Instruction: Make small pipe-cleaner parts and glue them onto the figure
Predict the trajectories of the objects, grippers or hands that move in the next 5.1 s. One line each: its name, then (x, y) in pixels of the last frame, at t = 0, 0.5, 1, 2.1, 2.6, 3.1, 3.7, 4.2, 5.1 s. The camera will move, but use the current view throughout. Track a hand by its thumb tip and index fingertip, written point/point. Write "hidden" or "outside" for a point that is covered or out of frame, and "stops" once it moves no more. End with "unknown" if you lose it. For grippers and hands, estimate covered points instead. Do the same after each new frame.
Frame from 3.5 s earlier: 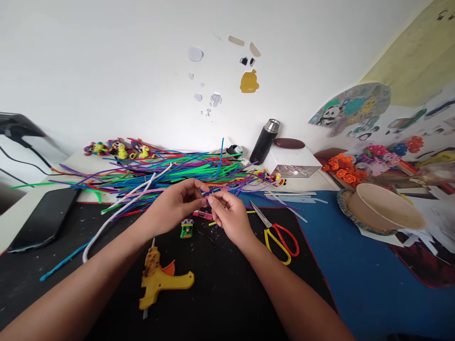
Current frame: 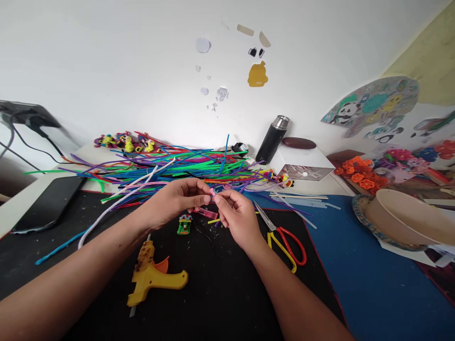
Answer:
small pink pipe-cleaner piece: (213, 192) (210, 192) (212, 198) (215, 197) (213, 191) (214, 194) (211, 193) (192, 172) (203, 184)
pink lighter: (207, 213) (207, 213) (207, 213) (207, 213) (207, 213) (207, 213) (207, 213) (204, 213) (210, 203)
left hand: (218, 198)/(211, 196) (216, 193)/(207, 194) (217, 203)/(209, 202) (220, 206)/(213, 209) (218, 199)/(208, 202) (217, 203)/(211, 206) (217, 199)/(207, 204) (197, 178)/(187, 183) (205, 188)/(199, 193)
right hand: (212, 194)/(215, 204) (211, 197)/(210, 203) (214, 193)/(214, 197) (217, 193)/(218, 198) (220, 190)/(218, 196) (213, 195)/(214, 200) (215, 195)/(215, 201) (213, 207)/(213, 210) (205, 207)/(215, 212)

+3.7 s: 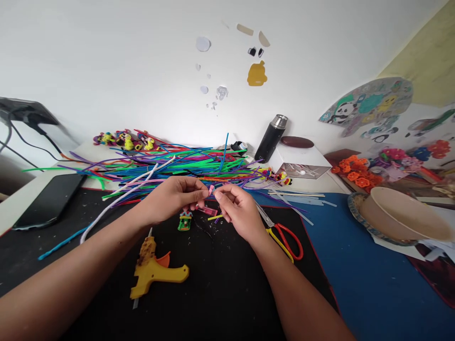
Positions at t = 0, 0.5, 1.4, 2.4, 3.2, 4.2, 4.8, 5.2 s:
small pink pipe-cleaner piece: (211, 189) (193, 169) (203, 181) (206, 184) (213, 200) (204, 188) (204, 196) (205, 198)
pink lighter: (208, 210) (204, 210) (210, 200) (214, 196) (226, 192) (215, 205) stops
left hand: (217, 195)/(206, 200) (198, 175)/(187, 180) (205, 185)/(199, 190) (209, 187)/(201, 194) (215, 205)/(207, 207) (203, 192)/(197, 195) (204, 200)/(196, 202) (202, 202)/(196, 204)
right hand: (215, 191)/(215, 198) (213, 204)/(212, 207) (205, 204)/(214, 209) (208, 195)/(212, 203) (214, 192)/(218, 198) (209, 197)/(217, 216) (206, 203)/(221, 216) (206, 205)/(219, 218)

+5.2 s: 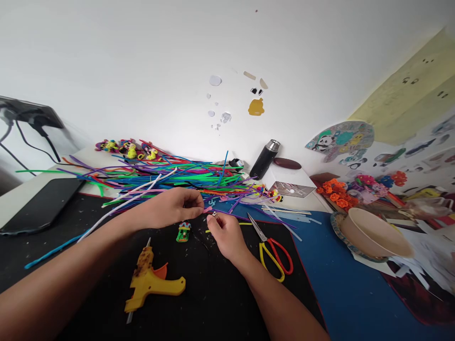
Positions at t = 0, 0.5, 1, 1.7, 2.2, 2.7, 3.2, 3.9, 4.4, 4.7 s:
pink lighter: (215, 216) (214, 217) (213, 217) (210, 221) (213, 219) (213, 218) (211, 219) (211, 219) (226, 204) (226, 204)
right hand: (208, 217)/(218, 229) (208, 217)/(217, 230) (206, 217)/(217, 230) (199, 220)/(215, 235) (205, 216)/(217, 231) (205, 217)/(216, 230) (204, 218)/(216, 231) (202, 217)/(210, 231) (220, 201)/(216, 211) (218, 203)/(221, 213)

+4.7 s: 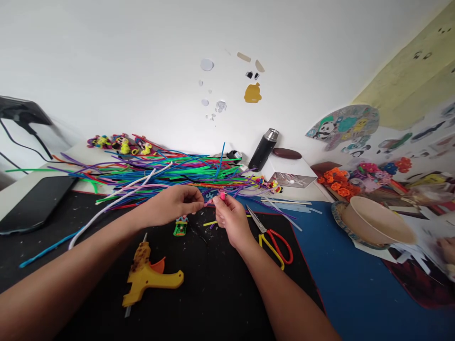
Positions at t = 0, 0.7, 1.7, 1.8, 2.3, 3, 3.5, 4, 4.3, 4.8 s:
pink lighter: (223, 197) (223, 197) (225, 196) (224, 196) (224, 199) (219, 202) (216, 204) (219, 206) (222, 203) (223, 200)
right hand: (213, 196)/(218, 206) (210, 199)/(216, 207) (212, 197)/(213, 203) (211, 199)/(212, 203) (208, 201)/(212, 206) (203, 207)/(209, 210) (202, 206)/(206, 209) (207, 204)/(212, 213) (208, 202)/(212, 210) (209, 199)/(211, 208)

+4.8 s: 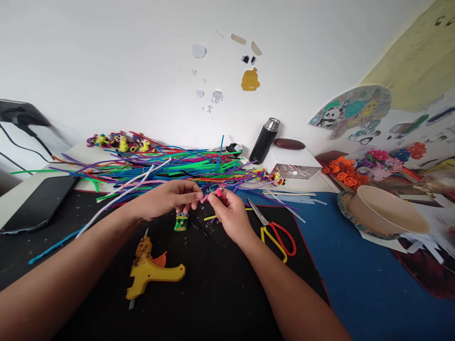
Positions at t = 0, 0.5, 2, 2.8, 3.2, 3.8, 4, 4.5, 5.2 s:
small pink pipe-cleaner piece: (204, 199) (204, 197) (186, 176) (189, 174) (187, 173) (190, 171) (187, 168) (179, 162) (181, 165)
pink lighter: (219, 193) (216, 196) (197, 204) stops
scissors with red and yellow handles: (267, 227) (267, 227) (267, 227) (266, 225) (267, 227) (211, 206) (196, 193) (176, 181) (172, 187)
left hand: (208, 197)/(199, 204) (207, 201)/(200, 204) (188, 177)/(181, 182) (193, 174)/(185, 184) (191, 170)/(185, 181) (191, 169)/(186, 179) (189, 165)/(184, 177) (182, 160)/(177, 172) (183, 163)/(179, 174)
right hand: (207, 193)/(210, 202) (205, 197)/(210, 205) (192, 209)/(196, 202) (281, 244)/(270, 234) (267, 246)/(272, 242) (210, 229)/(222, 227) (211, 209)/(207, 204) (196, 198)/(189, 192) (172, 213)/(182, 195)

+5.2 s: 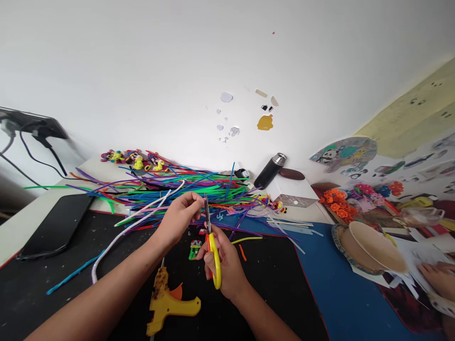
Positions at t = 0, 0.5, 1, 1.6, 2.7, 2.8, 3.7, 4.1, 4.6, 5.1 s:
small pink pipe-cleaner piece: (205, 200) (205, 202) (205, 203) (205, 205) (209, 210) (209, 210) (208, 211) (211, 217) (211, 219) (215, 214)
scissors with red and yellow handles: (210, 234) (211, 235) (211, 235) (211, 234) (213, 245) (212, 246) (215, 246) (217, 248) (216, 250) (249, 249)
left hand: (208, 200)/(201, 207) (210, 201)/(202, 207) (210, 203)/(202, 209) (208, 205)/(202, 211) (213, 211)/(206, 215) (213, 212)/(206, 215) (213, 213)/(204, 218) (214, 218)/(207, 222) (215, 219)/(208, 222) (223, 216)/(212, 221)

